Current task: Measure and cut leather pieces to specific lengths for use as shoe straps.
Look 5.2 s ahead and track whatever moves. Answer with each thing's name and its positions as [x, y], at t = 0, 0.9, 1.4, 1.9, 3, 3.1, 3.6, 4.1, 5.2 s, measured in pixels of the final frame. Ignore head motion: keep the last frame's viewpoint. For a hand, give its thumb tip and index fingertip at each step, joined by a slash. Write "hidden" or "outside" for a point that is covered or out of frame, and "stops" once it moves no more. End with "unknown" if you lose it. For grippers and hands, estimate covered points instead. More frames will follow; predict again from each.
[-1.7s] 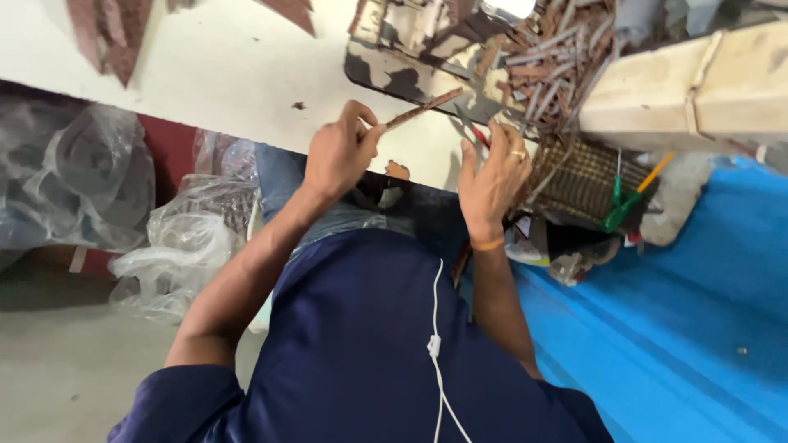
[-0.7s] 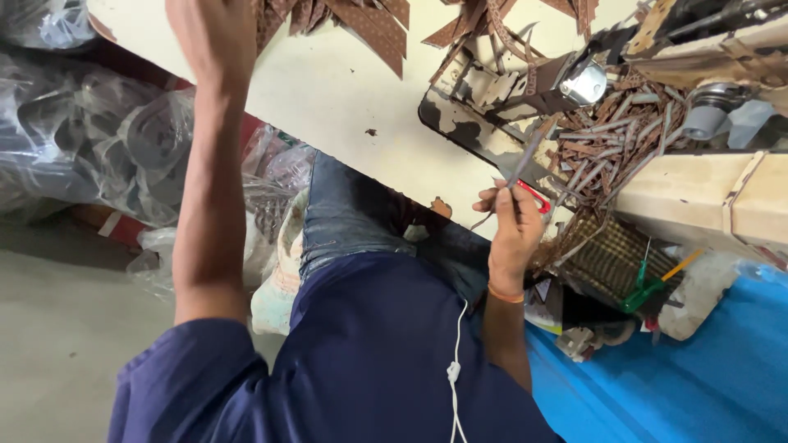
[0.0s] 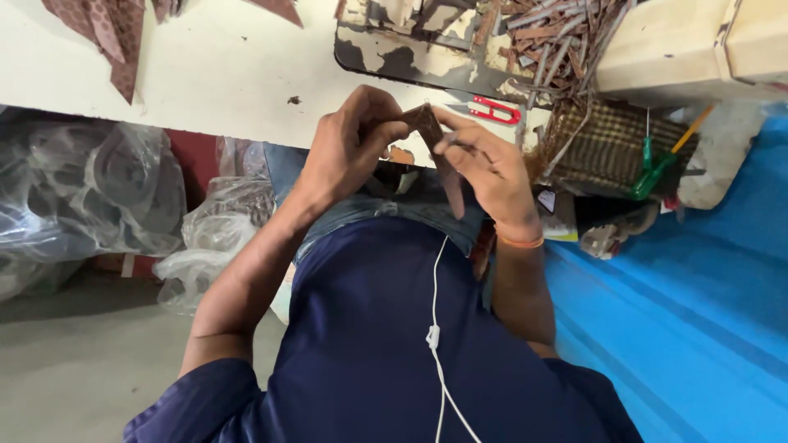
narrow brown leather strip: hidden [497, 96] [479, 114] [434, 94] [448, 126] [449, 127] [454, 124] [431, 90] [417, 39]
V-shaped patterned brown leather piece: [426, 123] [467, 92] [452, 135] [444, 116] [449, 164] [450, 165] [453, 167] [433, 128] outside
left hand: [399, 124]/[388, 106] [423, 179]/[426, 175] [430, 117]/[430, 88] [428, 112]/[431, 97] [437, 153]/[441, 136] [437, 156]/[441, 138] [443, 159]/[434, 149] [424, 122]/[413, 109] outside
right hand: [455, 139]/[440, 130] [483, 119]/[474, 117] [468, 128]/[456, 127] [439, 132]/[431, 114] [453, 127]/[456, 120] [453, 127]/[460, 122] [463, 111]/[484, 105] [426, 138]/[444, 104] [443, 9]/outside

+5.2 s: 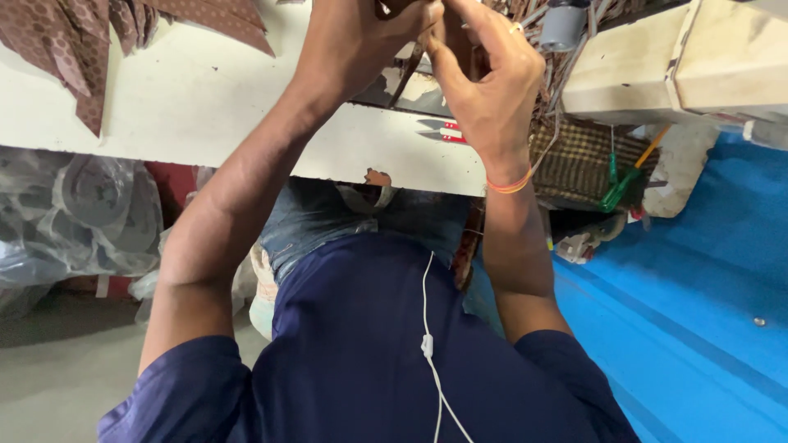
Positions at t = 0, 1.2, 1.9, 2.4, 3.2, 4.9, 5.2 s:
red thread snips: [447, 130] [447, 130] [399, 100] [399, 66] [410, 114] stops
V-shaped patterned brown leather piece: [443, 25] [449, 20] [449, 20] [449, 20] outside hidden outside
left hand: [422, 1]/[407, 8] [424, 63]/[401, 11] [349, 34]/[352, 34] [284, 72]/[290, 72] [402, 38]/outside unknown
right hand: [433, 42]/outside [490, 115]/[500, 98] [408, 73]/[391, 98] [412, 75]/[393, 101] [442, 71]/[459, 10] outside [518, 12]/[523, 9]

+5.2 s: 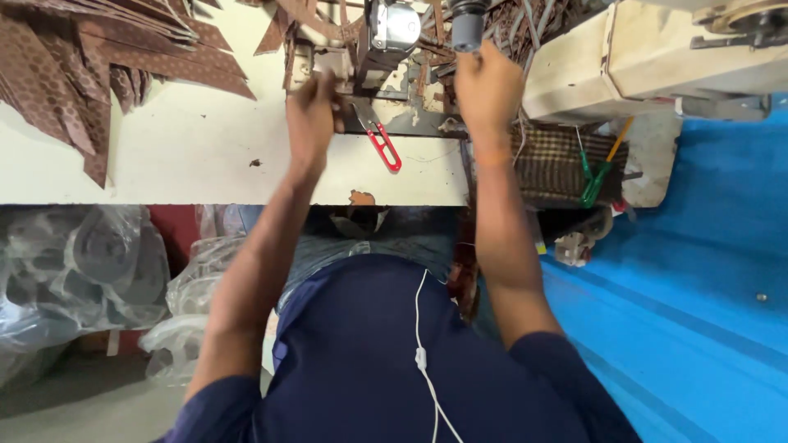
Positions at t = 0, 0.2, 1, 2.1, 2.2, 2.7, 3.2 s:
red thread snips: [380, 141] [380, 141] [394, 180] [398, 186] [394, 190] [395, 190] [384, 201]
left hand: [326, 72]/[346, 81] [350, 124]/[362, 135] [367, 186]/[364, 165] [358, 185]/[343, 186] stops
right hand: [461, 51]/[467, 47] [441, 42]/[452, 51] [386, 195]/[396, 178] [394, 195]/[405, 202] [389, 199]/[399, 205] stops

